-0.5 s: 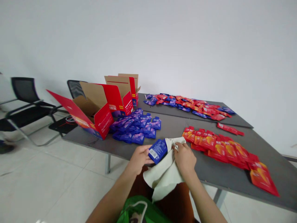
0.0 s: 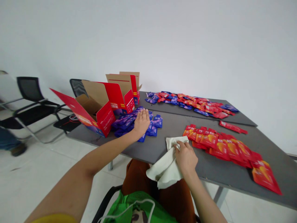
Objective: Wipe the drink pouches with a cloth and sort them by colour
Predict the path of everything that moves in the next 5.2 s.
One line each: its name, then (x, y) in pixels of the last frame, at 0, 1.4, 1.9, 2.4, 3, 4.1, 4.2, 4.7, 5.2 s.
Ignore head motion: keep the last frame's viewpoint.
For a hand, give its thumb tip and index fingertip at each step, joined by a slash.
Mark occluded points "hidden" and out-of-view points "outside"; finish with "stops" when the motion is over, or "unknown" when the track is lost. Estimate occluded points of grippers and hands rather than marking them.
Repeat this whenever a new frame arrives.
white cloth: (167, 164) (169, 159) (170, 154) (171, 149) (184, 168) (173, 160) (173, 161) (177, 161) (175, 163)
red drink pouch: hidden hidden (163, 98) (161, 93) (177, 129) (177, 141) (178, 140) (176, 140) (174, 140)
left hand: (145, 118)/(146, 111) (153, 105)/(154, 105) (162, 102)/(162, 100) (160, 86)/(161, 83) (183, 119)/(184, 108) (169, 156)/(170, 154) (169, 157)/(170, 154) (169, 156)/(168, 150) (170, 156)/(169, 153)

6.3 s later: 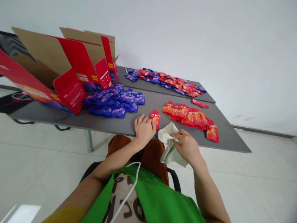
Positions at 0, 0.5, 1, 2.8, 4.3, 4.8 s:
white cloth: (170, 144) (162, 136) (138, 130) (139, 132) (137, 138) (140, 142)
red drink pouch: (154, 120) (153, 114) (157, 120) hidden (170, 106) (173, 103)
left hand: (153, 122)/(151, 122) (148, 119)/(150, 114) (145, 115)/(148, 120) unknown
right hand: (175, 140)/(169, 136) (169, 127)/(166, 123) (142, 120)/(142, 116) (140, 125)/(145, 124) (144, 127)/(146, 126) (144, 129)/(146, 127)

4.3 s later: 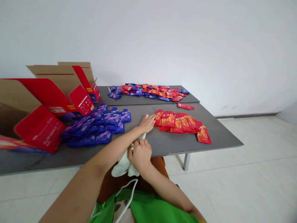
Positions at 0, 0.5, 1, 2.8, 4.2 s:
white cloth: (126, 162) (130, 165) (131, 162) hidden (140, 153)
red drink pouch: (157, 116) (160, 112) stops
red drink pouch: hidden hidden hidden (152, 93) (134, 130)
left hand: (156, 122)/(157, 116) (160, 115)/(162, 110) (152, 107)/(154, 107) (150, 95)/(153, 93) (130, 147)/(135, 132)

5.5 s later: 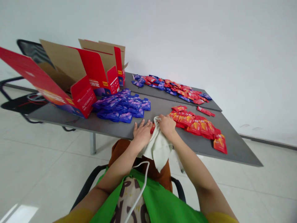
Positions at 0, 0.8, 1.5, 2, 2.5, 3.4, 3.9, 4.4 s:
white cloth: (158, 146) (156, 145) (168, 150) (170, 144) (146, 143) (148, 141) (157, 141) (157, 144)
red drink pouch: (153, 128) (151, 129) (158, 127) (158, 125) (167, 130) (154, 132) (148, 133) (152, 131)
left hand: (151, 132)/(154, 123) (150, 133)/(151, 123) (157, 137)/(152, 123) (158, 132)/(158, 125) (152, 127)/(152, 127) (148, 128)/(144, 120) (149, 128)/(151, 122) (148, 128)/(149, 123)
right hand: (159, 121)/(159, 119) (157, 121)/(158, 119) (168, 137)/(167, 135) (171, 134)/(169, 130) (148, 124)/(148, 121) (150, 129)/(149, 126) (156, 127)/(155, 122) (162, 128)/(163, 125)

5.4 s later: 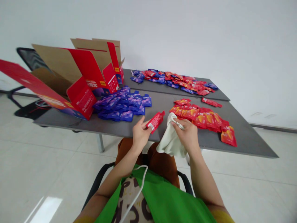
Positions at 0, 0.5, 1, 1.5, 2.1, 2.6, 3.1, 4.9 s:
white cloth: (171, 139) (159, 139) (159, 143) (160, 141) (156, 142) (152, 138) (159, 143) (156, 138)
red drink pouch: (155, 122) (159, 116) (151, 125) (154, 119) (150, 117) (176, 107) (197, 99) (193, 101)
red drink pouch: (211, 103) (211, 103) (211, 103) (211, 103) (211, 103) (211, 103) (211, 103) (196, 86)
left hand: (152, 125)/(145, 114) (153, 129)/(151, 122) (146, 128)/(147, 120) (151, 125)/(153, 122) (152, 114)/(146, 115) unknown
right hand: (172, 122)/(172, 118) (152, 123)/(150, 121) (158, 117)/(158, 114) (161, 116)/(162, 116) (165, 131)/(164, 126) (162, 128)/(160, 125) (160, 129)/(159, 126) (167, 127)/(164, 125)

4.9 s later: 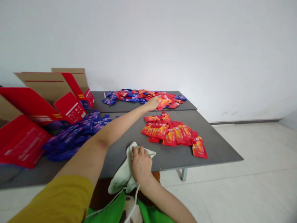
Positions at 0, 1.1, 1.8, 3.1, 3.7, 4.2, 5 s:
white cloth: (124, 172) (118, 168) (114, 171) (125, 169) (129, 171) (124, 165) (129, 171)
red drink pouch: (161, 104) hidden hidden (111, 158) (112, 160) (113, 148) (114, 157)
left hand: (160, 103)/(161, 103) (114, 160)/(120, 149) (111, 154)/(115, 151) (113, 158)/(115, 150) (114, 161)/(118, 151) (107, 156)/(106, 152) (117, 167)/(121, 162)
right hand: (137, 155)/(135, 152) (110, 158)/(110, 150) (115, 160)/(105, 155) (124, 144)/(118, 142) (125, 144)/(122, 143) (127, 133)/(125, 126) (123, 151)/(122, 148)

